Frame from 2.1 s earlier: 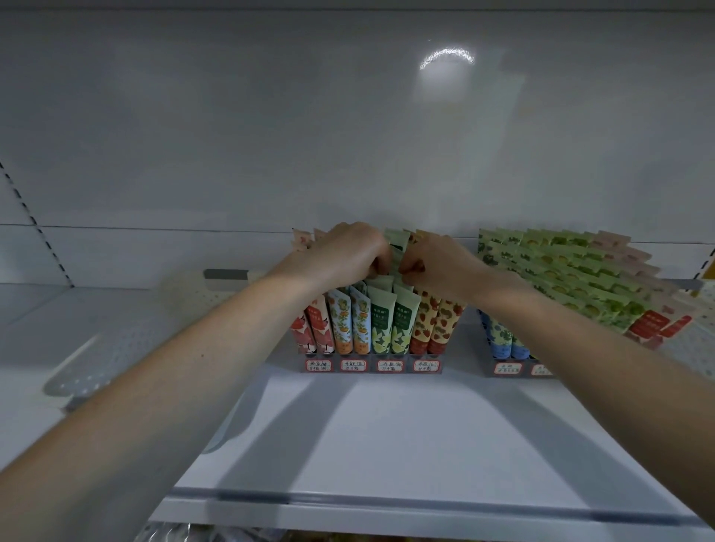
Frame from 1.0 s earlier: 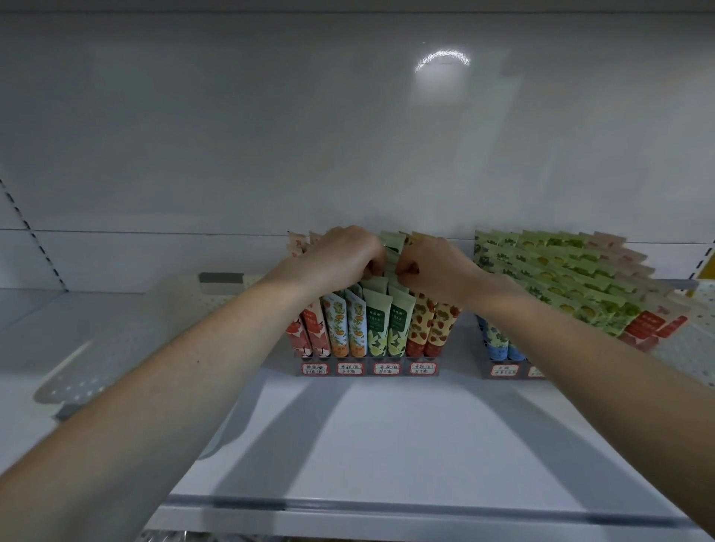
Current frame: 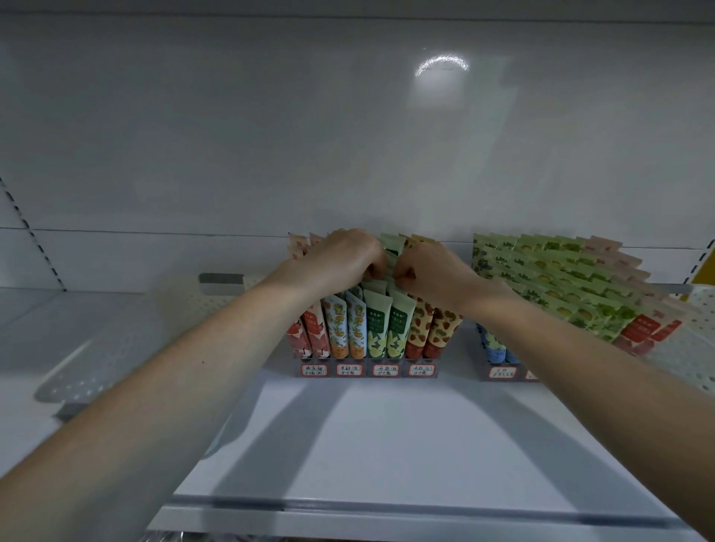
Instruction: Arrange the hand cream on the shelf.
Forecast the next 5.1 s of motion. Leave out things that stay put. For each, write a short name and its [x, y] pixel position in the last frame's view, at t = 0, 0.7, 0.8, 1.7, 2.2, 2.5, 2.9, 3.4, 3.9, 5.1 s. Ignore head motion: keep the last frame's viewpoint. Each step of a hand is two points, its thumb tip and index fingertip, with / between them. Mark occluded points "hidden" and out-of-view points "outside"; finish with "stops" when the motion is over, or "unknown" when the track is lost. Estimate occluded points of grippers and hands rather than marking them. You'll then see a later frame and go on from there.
left hand: [360, 262]/[376, 274] [372, 256]/[383, 252] [370, 258]/[384, 256] [372, 253]/[380, 257] [362, 224]/[370, 224] [373, 247]/[381, 244] [372, 242]/[382, 243] [375, 226]/[380, 219] [372, 235]/[379, 233] [367, 229]/[379, 230]
right hand: [403, 275]/[393, 282] [398, 251]/[399, 258] [394, 257]/[395, 264] [396, 257]/[408, 268] [400, 231]/[404, 238] [389, 249]/[400, 255] [393, 250]/[397, 255] [405, 220]/[407, 224] [391, 230]/[392, 231] [388, 230]/[392, 233]

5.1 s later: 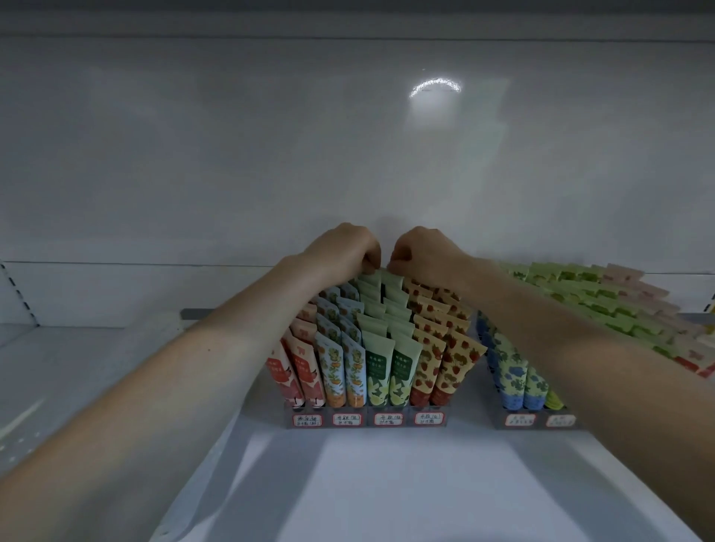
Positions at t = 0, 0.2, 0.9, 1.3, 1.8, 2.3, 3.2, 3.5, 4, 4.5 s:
left hand: [365, 260]/[378, 260] [377, 241]/[382, 239] [404, 260]/[412, 261] [399, 257]/[412, 259] [414, 276]/[423, 278] [409, 274]/[418, 280] [408, 285]/[406, 297] [405, 285]/[401, 298] [406, 286]/[402, 296] [425, 308]/[430, 313]
right hand: [388, 261]/[392, 263] [404, 233]/[407, 235] [425, 264]/[427, 271] [425, 261]/[429, 268] [443, 282]/[446, 289] [438, 277]/[445, 287] [452, 299]/[457, 307] [451, 297]/[455, 306] [452, 298]/[462, 302] [461, 315]/[466, 322]

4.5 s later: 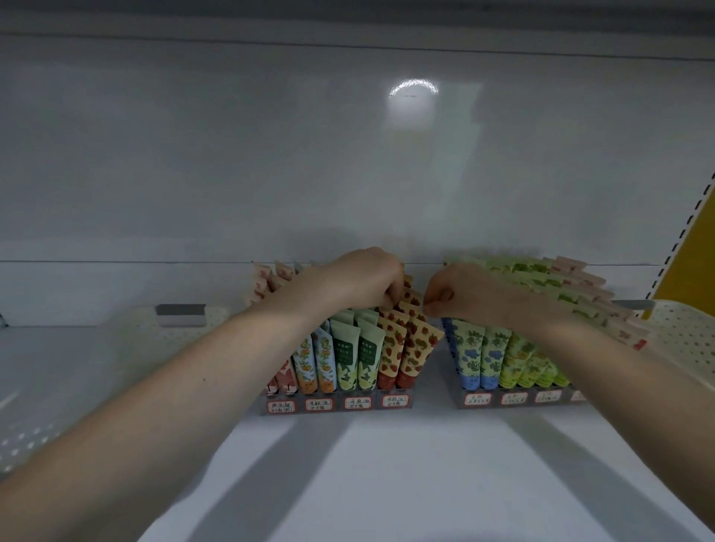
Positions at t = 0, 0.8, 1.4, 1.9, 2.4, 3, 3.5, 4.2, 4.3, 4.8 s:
tan hand cream tube with red cap: [417, 353] [417, 353] [414, 353] [411, 354] [413, 354] [422, 376] stops
tan hand cream tube with red cap: [390, 353] [390, 353] [390, 353] [390, 355] [390, 353] [397, 366] [403, 380] stops
left hand: [389, 298]/[395, 303] [386, 299]/[389, 304] [402, 317]/[403, 313] [400, 314]/[402, 313] [399, 313]/[404, 312] [400, 358]/[390, 363] [347, 533]/[338, 508] outside outside [457, 330]/[443, 328]
right hand: [422, 304]/[427, 311] [418, 306]/[424, 318] [425, 318]/[422, 324] [417, 312]/[412, 319] [418, 312]/[411, 320] [442, 305]/[435, 301] [517, 441]/[507, 435] outside outside [551, 327]/[544, 327]

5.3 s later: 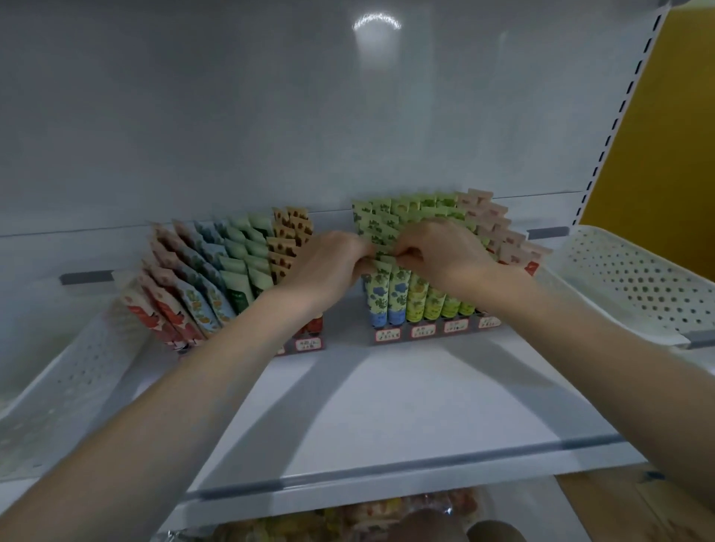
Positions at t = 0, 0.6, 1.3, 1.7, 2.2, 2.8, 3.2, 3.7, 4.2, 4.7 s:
left hand: [376, 256]/[376, 259] [376, 260]/[375, 258] [370, 257]/[371, 257] [370, 257]/[371, 259] [369, 257]/[370, 255] [375, 263]/[390, 262] [377, 261]/[382, 256] [377, 259]/[382, 253] [385, 262]/[386, 257] [376, 262]/[386, 258]

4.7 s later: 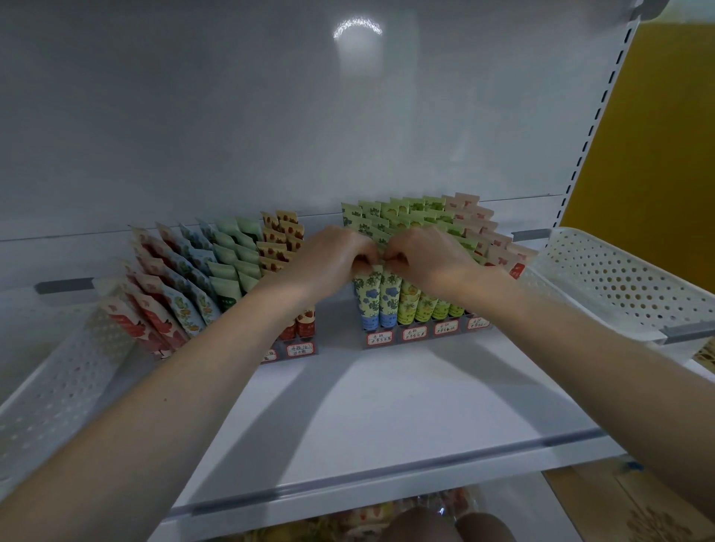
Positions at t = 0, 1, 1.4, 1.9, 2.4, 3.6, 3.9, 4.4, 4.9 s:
left hand: [367, 266]/[378, 261] [360, 260]/[360, 251] [359, 257]/[362, 254] [362, 261]/[363, 254] [358, 234]/[362, 231] [358, 229]/[358, 229] [359, 224]/[365, 220] [358, 222]/[362, 224] [349, 206]/[354, 201]
right hand: [385, 255]/[386, 262] [392, 254]/[389, 259] [395, 253]/[392, 260] [391, 254]/[389, 259] [400, 226]/[394, 235] [394, 228]/[389, 238] [389, 226]/[386, 232] [389, 228]/[381, 230] [387, 202]/[384, 205]

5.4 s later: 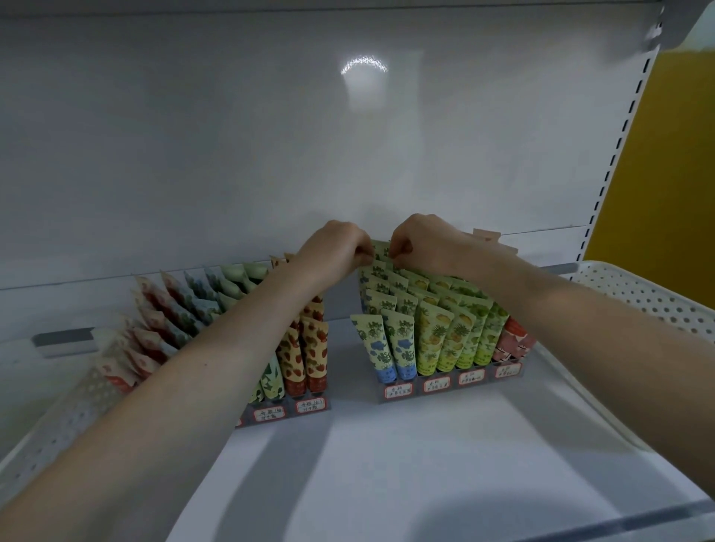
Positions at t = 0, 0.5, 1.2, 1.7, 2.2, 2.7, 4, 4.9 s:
left hand: [370, 252]/[374, 250] [349, 230]/[352, 222] [363, 242]/[366, 236] [356, 306]/[348, 299] [387, 309]/[389, 307] [379, 310]/[380, 305] [386, 306]/[389, 302] [385, 312]/[389, 305]
right hand: [393, 255]/[387, 253] [402, 225]/[398, 227] [387, 238]/[381, 238] [393, 297]/[389, 292] [417, 302]/[406, 302] [408, 303]/[399, 303] [417, 296]/[411, 304] [411, 303]/[411, 309]

